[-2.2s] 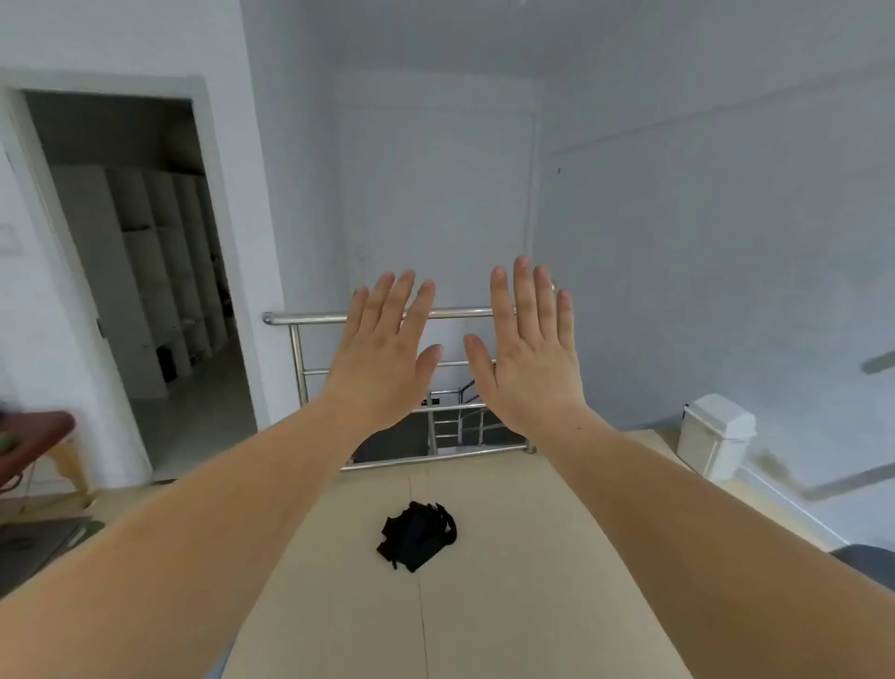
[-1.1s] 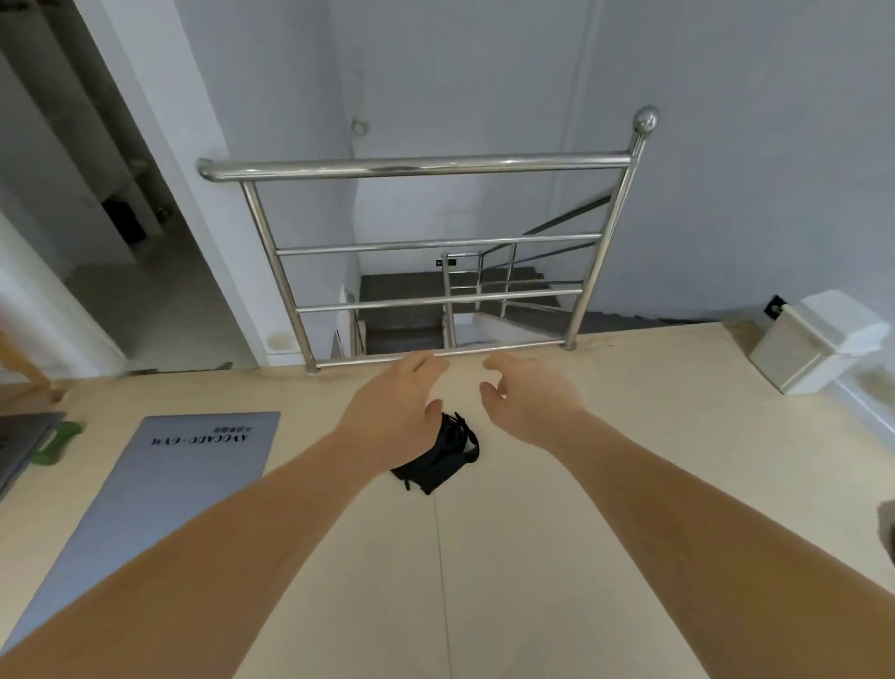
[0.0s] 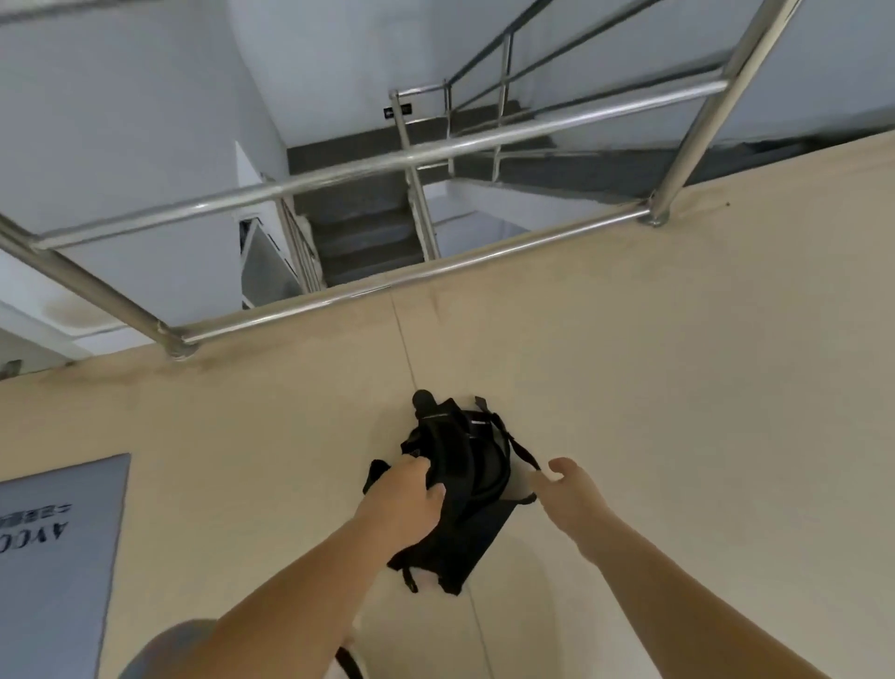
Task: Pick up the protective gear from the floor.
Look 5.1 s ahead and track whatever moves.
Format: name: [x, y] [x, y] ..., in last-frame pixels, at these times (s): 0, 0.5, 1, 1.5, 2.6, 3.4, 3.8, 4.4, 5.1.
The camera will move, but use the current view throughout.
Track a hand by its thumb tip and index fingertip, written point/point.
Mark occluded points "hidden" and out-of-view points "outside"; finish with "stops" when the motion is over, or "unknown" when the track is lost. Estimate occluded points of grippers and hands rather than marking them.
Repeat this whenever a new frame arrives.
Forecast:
bundle of black wrist wraps: [456, 490] [452, 498] [456, 503] [490, 493] hidden hidden hidden hidden hidden
left hand: [442, 484]/[430, 470] [457, 455]/[430, 445] [464, 452]/[441, 464] [523, 468]/[512, 446] unknown
right hand: [538, 466]/[546, 473] [518, 464]/[510, 481] [502, 454]/[485, 468] [538, 435]/[507, 446] unknown

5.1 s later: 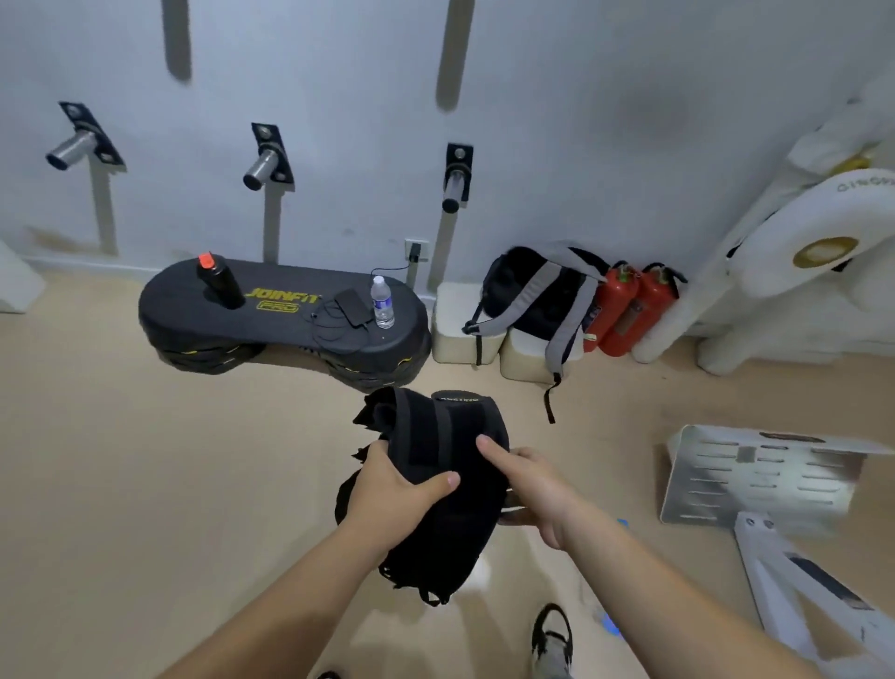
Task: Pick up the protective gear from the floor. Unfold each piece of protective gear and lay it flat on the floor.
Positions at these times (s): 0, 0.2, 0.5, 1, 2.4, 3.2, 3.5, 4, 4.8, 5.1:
bundle of black wrist wraps: [436, 490] [439, 483] [431, 531] [391, 560] [346, 548] stops
black wrist wrap with yellow logo: hidden hidden hidden hidden [388, 513] [398, 545] [397, 546] [406, 550] [421, 586] [467, 595]
left hand: [459, 477]/[416, 443] [468, 474]/[432, 448] [446, 513]/[424, 492] [405, 546]/[393, 538] [400, 542]/[406, 533] [382, 527]/[373, 514] [387, 524]/[391, 514] [391, 532]/[392, 515] [410, 560]/[414, 544] [448, 579]/[458, 563]
right hand: [477, 437]/[482, 460] [477, 435]/[479, 462] [453, 479]/[444, 501] [413, 525]/[406, 548] [378, 519]/[385, 528] [404, 491]/[399, 514] [397, 510]/[392, 519] [396, 504]/[396, 515] [414, 530]/[411, 525] [465, 548]/[463, 542]

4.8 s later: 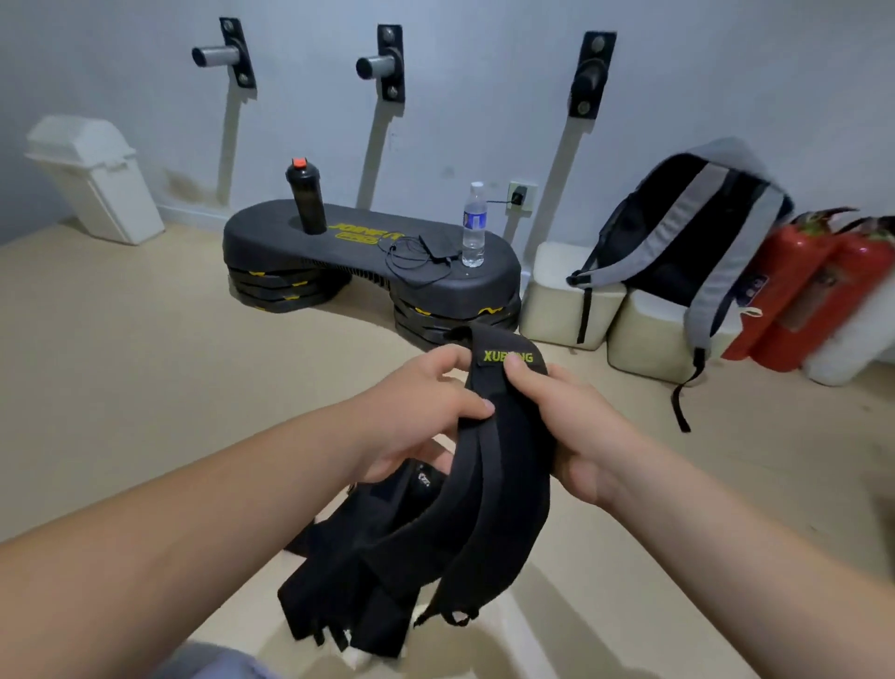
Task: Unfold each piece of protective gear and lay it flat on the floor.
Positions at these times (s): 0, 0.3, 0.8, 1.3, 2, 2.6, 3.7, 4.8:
black wrist wrap with yellow logo: [496, 476] [589, 504] [676, 519] [634, 482] [625, 464] [635, 481] [656, 467] [652, 525]
left hand: [483, 408]/[496, 385] [563, 444]/[582, 440] [671, 414]/[697, 457] [627, 419]/[634, 430] [624, 409]/[636, 418] [634, 419]/[640, 440] [659, 468]/[659, 472] [637, 551]/[638, 549]
right hand: [500, 355]/[491, 366] [603, 398]/[594, 401] [692, 412]/[691, 414] [645, 389]/[653, 396] [639, 391]/[633, 387] [651, 392]/[645, 375] [751, 356]/[698, 360] [737, 455]/[759, 417]

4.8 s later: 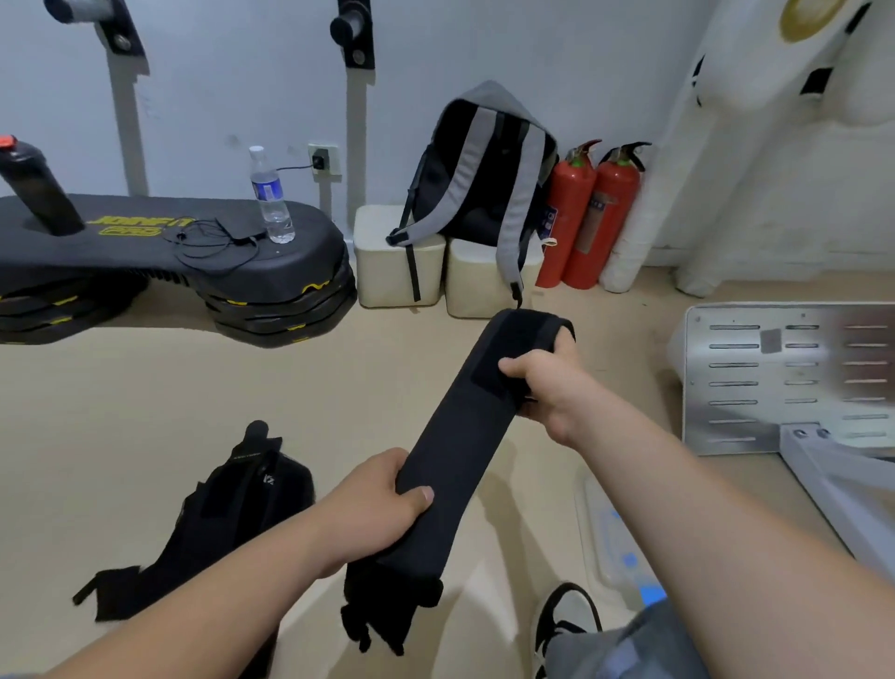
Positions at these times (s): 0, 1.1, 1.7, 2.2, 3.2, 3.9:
bundle of black wrist wraps: [231, 518] [231, 518] [231, 518] [231, 518] [222, 552] [245, 566]
black wrist wrap with yellow logo: [454, 455] [483, 449] [503, 474] [481, 456] stops
black wrist wrap with yellow logo: [217, 504] [217, 504] [217, 504] [217, 504] [217, 504] [234, 498]
left hand: [428, 485]/[431, 483] [462, 520]/[444, 500] [446, 536]/[443, 530] [343, 502]/[349, 496] [274, 499]/[271, 485] [231, 492]/[208, 477]
right hand: [503, 370]/[519, 331] [471, 470]/[479, 448] [479, 508]/[488, 469] [388, 480]/[383, 484] [290, 452]/[295, 479] [295, 497]/[297, 486]

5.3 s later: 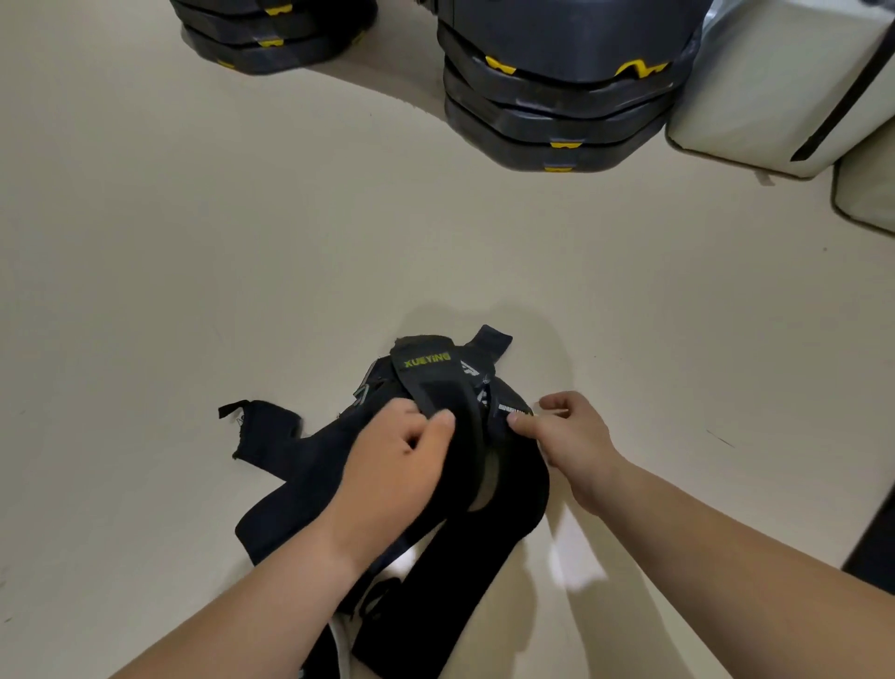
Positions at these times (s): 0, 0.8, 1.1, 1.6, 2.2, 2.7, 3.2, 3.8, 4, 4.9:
bundle of black wrist wraps: [420, 490] [418, 518] [410, 512] [410, 508] [394, 491] [385, 496] [402, 509] [396, 509] [396, 513] [374, 520]
black wrist wrap with yellow logo: [447, 427] [503, 447] [514, 456] [561, 476] [574, 485] [585, 552] stops
pair of black XTEP wrist wraps: hidden hidden hidden hidden [440, 420] [489, 468] [503, 447] [505, 461] [493, 464] [496, 443]
left hand: [449, 413]/[417, 467] [456, 431]/[441, 386] [474, 449]/[477, 439] [469, 438]/[450, 403] [443, 450]/[428, 408] [425, 439]/[427, 424] [445, 430]/[424, 392] [407, 433]/[400, 443] [429, 446]/[447, 457] [411, 386]/[408, 398]
right hand: [510, 414]/[533, 407] [539, 425]/[529, 440] [497, 403]/[497, 429] [546, 427]/[525, 414] [560, 399]/[576, 380] [506, 431]/[501, 429] [511, 422]/[516, 427] [502, 420]/[493, 416] [480, 416]/[472, 409] [503, 397]/[500, 385]

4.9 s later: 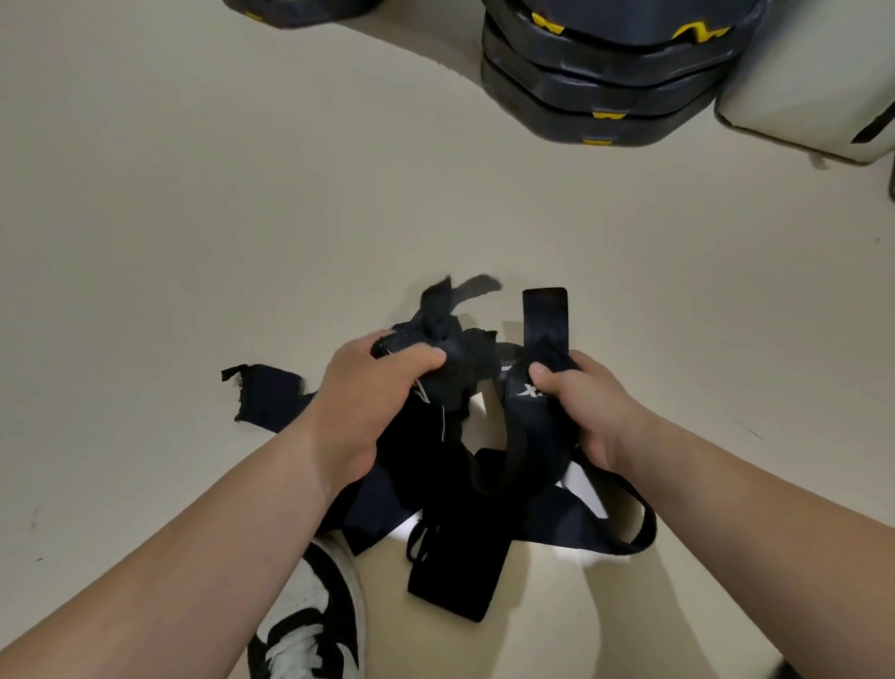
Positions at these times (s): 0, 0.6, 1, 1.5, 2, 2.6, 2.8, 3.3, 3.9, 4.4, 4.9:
pair of black XTEP wrist wraps: [524, 420] [485, 406] [495, 426] [492, 437] [502, 450] [499, 424] [497, 402] hidden hidden hidden hidden
left hand: [443, 357]/[439, 368] [450, 381]/[444, 388] [505, 433]/[513, 410] [516, 408]/[482, 421] [474, 468]/[470, 477] [462, 384]/[453, 409] [464, 337]/[471, 352] unknown
right hand: [531, 374]/[528, 362] [515, 352]/[511, 345] [495, 374]/[483, 371] [490, 369]/[477, 363] [505, 428]/[485, 426] [528, 352]/[508, 355] [515, 327]/[481, 336] unknown

